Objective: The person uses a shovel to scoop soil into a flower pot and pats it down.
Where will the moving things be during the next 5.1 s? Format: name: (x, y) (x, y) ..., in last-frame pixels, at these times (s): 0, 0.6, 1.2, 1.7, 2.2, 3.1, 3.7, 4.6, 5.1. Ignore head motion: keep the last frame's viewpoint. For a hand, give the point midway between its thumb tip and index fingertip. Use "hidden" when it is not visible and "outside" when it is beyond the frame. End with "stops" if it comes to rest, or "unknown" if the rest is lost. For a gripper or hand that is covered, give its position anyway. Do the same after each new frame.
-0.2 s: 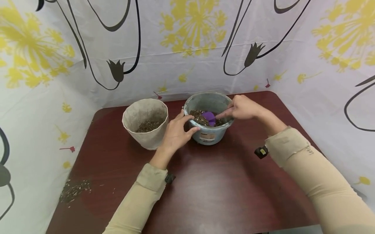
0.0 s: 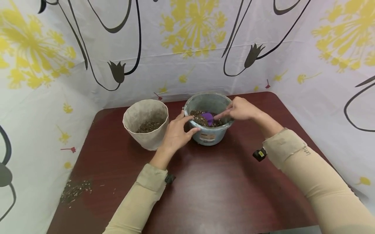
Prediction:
purple trowel with pink handle: (212, 118) (214, 115) (221, 112) (222, 112) (216, 107) (193, 105) (173, 107) (167, 108) (165, 111)
left hand: (200, 123) (201, 123) (201, 123) (200, 122) (189, 118) (172, 123) (158, 126) (146, 131) (146, 131)
right hand: (222, 115) (226, 114) (234, 114) (235, 113) (228, 108) (206, 107) (185, 110) (180, 111) (183, 116)

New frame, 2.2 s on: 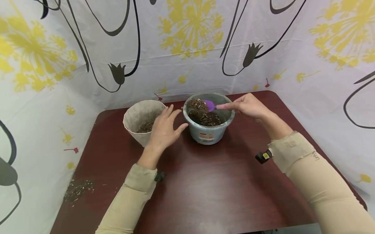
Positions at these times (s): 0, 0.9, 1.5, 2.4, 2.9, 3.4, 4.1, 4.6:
purple trowel with pink handle: (213, 107) (191, 105) (170, 107) (165, 108) (163, 111) (166, 109) (198, 103) (214, 112)
left hand: (187, 117) (170, 123) (157, 126) (145, 130) (145, 131) (153, 125) (185, 123) (198, 124)
right hand: (226, 107) (204, 107) (183, 110) (179, 111) (182, 116) (182, 113) (214, 107) (230, 112)

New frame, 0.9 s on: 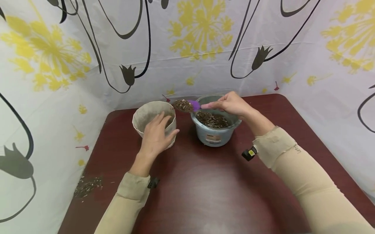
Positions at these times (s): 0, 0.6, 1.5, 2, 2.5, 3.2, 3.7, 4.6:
purple trowel with pink handle: (199, 106) (179, 108) (173, 109) (172, 112) (174, 110) (206, 105) (222, 114) (227, 111)
left hand: (178, 124) (165, 126) (153, 130) (154, 131) (162, 126) (193, 125) (206, 125) (208, 126)
right hand: (212, 108) (191, 111) (187, 112) (189, 117) (190, 114) (222, 109) (237, 114) (237, 111)

